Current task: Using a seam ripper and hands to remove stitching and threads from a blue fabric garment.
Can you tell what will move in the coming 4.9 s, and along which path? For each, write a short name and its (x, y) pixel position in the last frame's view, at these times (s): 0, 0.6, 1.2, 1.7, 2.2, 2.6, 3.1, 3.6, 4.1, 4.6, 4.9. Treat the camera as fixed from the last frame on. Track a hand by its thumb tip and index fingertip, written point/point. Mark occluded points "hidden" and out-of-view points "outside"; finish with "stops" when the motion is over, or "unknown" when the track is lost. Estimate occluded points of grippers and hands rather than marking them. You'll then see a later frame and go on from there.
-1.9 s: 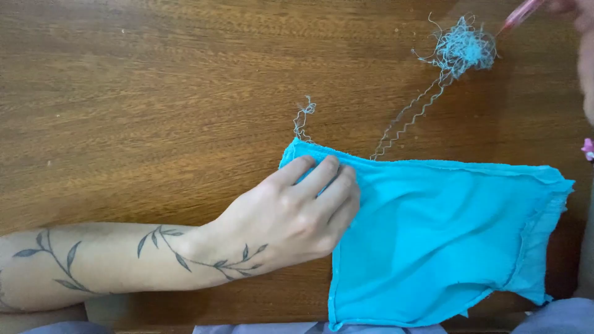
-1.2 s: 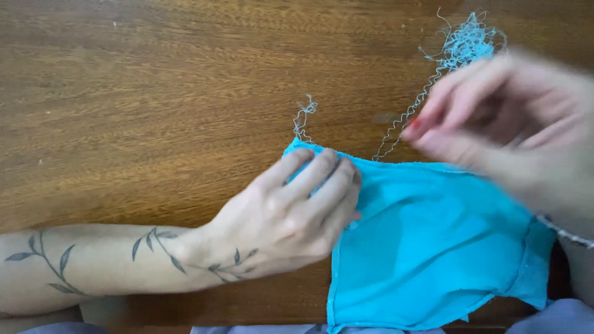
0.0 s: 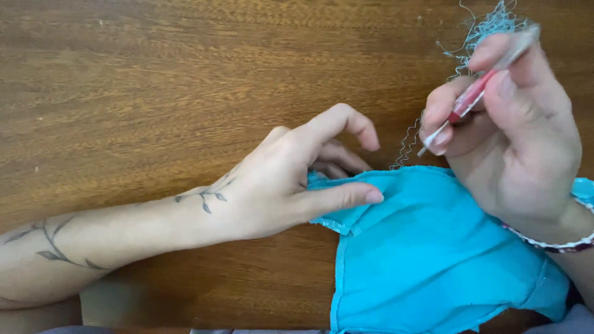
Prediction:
turquoise fabric garment: (436, 248) (437, 242) (435, 236) (429, 239) (427, 240) (426, 240) stops
red seam ripper with clear handle: (476, 92) (471, 120) (456, 115) (449, 129) (450, 126) (448, 125) (443, 124) (436, 126) (421, 128) (440, 124) (442, 127)
left hand: (372, 194)/(369, 155) (381, 196)/(370, 187) (370, 180)/(342, 150) (364, 177)/(324, 142) (363, 178)/(322, 141) (364, 178)/(321, 140) (363, 177)/(321, 140) (363, 176)/(320, 139) (370, 196)/(329, 151) (368, 197)/(330, 148) (368, 192)/(326, 147)
right hand: (492, 86)/(475, 69) (466, 124)/(473, 113) (450, 137)/(458, 104) (432, 154)/(447, 115) (431, 146)/(453, 115) (428, 146)/(451, 116) (424, 144)/(445, 114) (417, 143)/(439, 116) (410, 142)/(440, 115) (430, 142)/(441, 110) (428, 149)/(444, 116)

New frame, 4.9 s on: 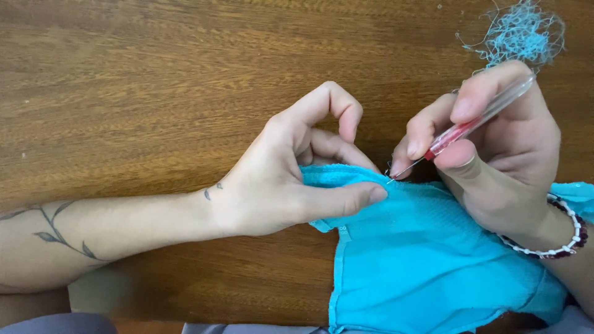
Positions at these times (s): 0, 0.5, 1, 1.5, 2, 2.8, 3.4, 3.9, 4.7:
turquoise fabric garment: (439, 253) (437, 252) (435, 252) (435, 253) (437, 255) (435, 255) (434, 263) (437, 265) (416, 255)
red seam ripper with clear handle: (462, 129) (465, 128) (463, 131) (465, 135) (463, 137) (445, 147) (441, 125) (473, 115) (476, 125)
left hand: (380, 195)/(338, 145) (379, 198)/(336, 147) (379, 198)/(335, 148) (378, 197)/(333, 148) (377, 200)/(336, 149) (379, 201)/(338, 149) (382, 220)/(348, 165) (381, 212)/(339, 154) (376, 209)/(334, 154)
right hand: (446, 152)/(465, 116) (447, 151)/(467, 119) (445, 152)/(464, 120) (441, 157)/(467, 126) (441, 159)/(463, 129) (431, 168)/(452, 134) (442, 139)/(463, 116) (482, 124)/(461, 96) (475, 146)/(490, 95)

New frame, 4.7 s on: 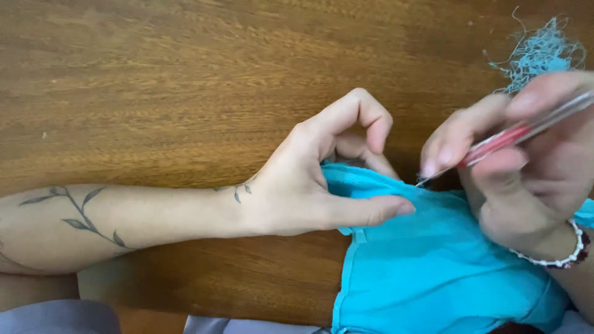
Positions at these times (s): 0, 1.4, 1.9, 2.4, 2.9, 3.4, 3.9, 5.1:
turquoise fabric garment: (445, 257) (432, 241) (431, 241) (432, 241) (434, 242) (431, 245) stops
red seam ripper with clear handle: (506, 138) (503, 160) (501, 160) (477, 135) (447, 138) (440, 142) (507, 145) (471, 142)
left hand: (405, 211)/(368, 156) (395, 210)/(381, 136) (394, 212)/(382, 141) (394, 214)/(375, 143) (398, 214)/(375, 148) (401, 214)/(368, 154) (401, 216)/(361, 150) (400, 210)/(360, 151)
right hand: (506, 158)/(521, 111) (509, 172)/(520, 130) (510, 172)/(523, 128) (474, 155)/(486, 106) (455, 134)/(436, 107) (449, 134)/(431, 120) (532, 141)/(519, 104) (478, 156)/(452, 133)

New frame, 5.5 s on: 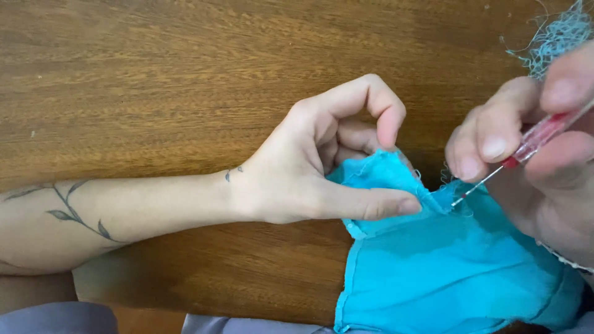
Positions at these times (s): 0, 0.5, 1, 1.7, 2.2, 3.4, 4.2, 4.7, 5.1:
turquoise fabric garment: (452, 255) (447, 252) (446, 252) (444, 251) (443, 252) (442, 259) (445, 267) (436, 252) (446, 249)
red seam ripper with clear handle: (536, 141) (526, 177) (525, 170) (516, 156) (513, 156) (479, 152) (501, 148) (539, 148) (568, 147)
left hand: (410, 209)/(379, 147) (408, 199)/(373, 140) (405, 200)/(370, 141) (405, 203)/(369, 141) (404, 202)/(368, 142) (402, 204)/(346, 146) (407, 198)/(337, 138) (386, 154)/(318, 114) (385, 140)/(333, 113)
right hand: (556, 147)/(547, 108) (538, 197)/(554, 164) (538, 188)/(557, 154) (529, 169)/(542, 125) (522, 171)/(536, 125) (491, 155)/(485, 142) (512, 156)/(501, 145) (587, 203)/outside (592, 119)/(568, 109)

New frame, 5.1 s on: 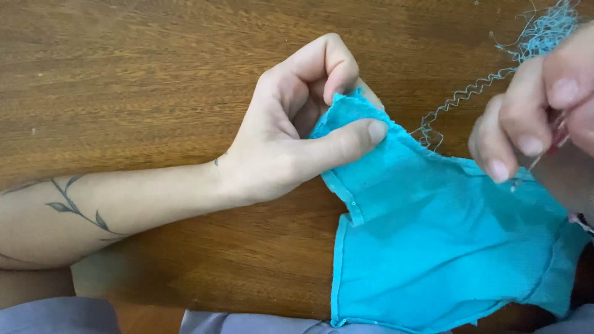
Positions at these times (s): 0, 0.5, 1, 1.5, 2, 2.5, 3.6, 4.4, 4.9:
turquoise fabric garment: (439, 232) (443, 230) (440, 228) (435, 224) (426, 215) (429, 217) (429, 218) (431, 219) (436, 215)
red seam ripper with clear handle: (555, 135) (548, 137) (542, 138) (516, 140) (513, 143) (511, 146) (498, 142) (468, 119) (472, 120)
left hand: (380, 129)/(329, 104) (384, 135)/(343, 106) (399, 157)/(390, 91) (398, 162)/(380, 104) (397, 152)/(375, 96) (397, 156)/(372, 97) (397, 157)/(360, 100) (400, 162)/(361, 120) (400, 180)/(376, 113)
right hand: (577, 108)/(554, 98) (562, 111)/(515, 121) (592, 133)/(552, 132) (502, 158)/(536, 112) (484, 158)/(461, 151) (490, 160)/(495, 134) (473, 160)/(513, 119) (455, 143)/(471, 98) (461, 138)/(483, 107)

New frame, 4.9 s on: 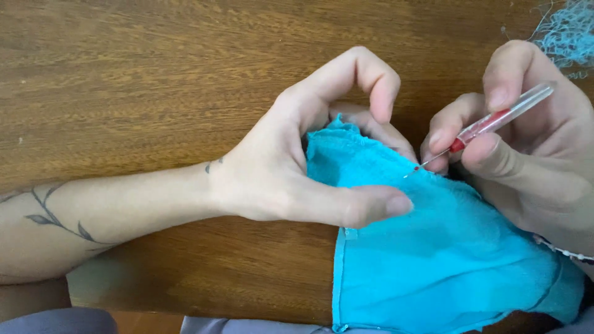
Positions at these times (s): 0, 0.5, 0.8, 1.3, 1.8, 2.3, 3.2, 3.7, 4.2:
turquoise fabric garment: (443, 243) (440, 246) (442, 253) (442, 254) (445, 256) (447, 259) (474, 300) (478, 305) (475, 300)
red seam ripper with clear handle: (482, 128) (475, 124) (492, 104) (531, 150) (576, 203) (483, 203) (418, 222) (407, 240) (409, 239)
left hand: (403, 202)/(376, 126) (407, 191)/(371, 123) (407, 210)/(384, 145) (401, 204)/(377, 153) (400, 203)/(421, 117) (401, 201)/(425, 100) (390, 196)/(373, 185) (370, 188)/(363, 187) (366, 186)/(339, 179)
right hand: (470, 148)/(495, 113) (463, 139)/(489, 109) (494, 111)/(509, 90) (541, 172)/(498, 178) (479, 147)/(463, 149) (420, 152)/(414, 129) (406, 166)/(382, 203) (380, 168)/(362, 191) (389, 161)/(354, 191)

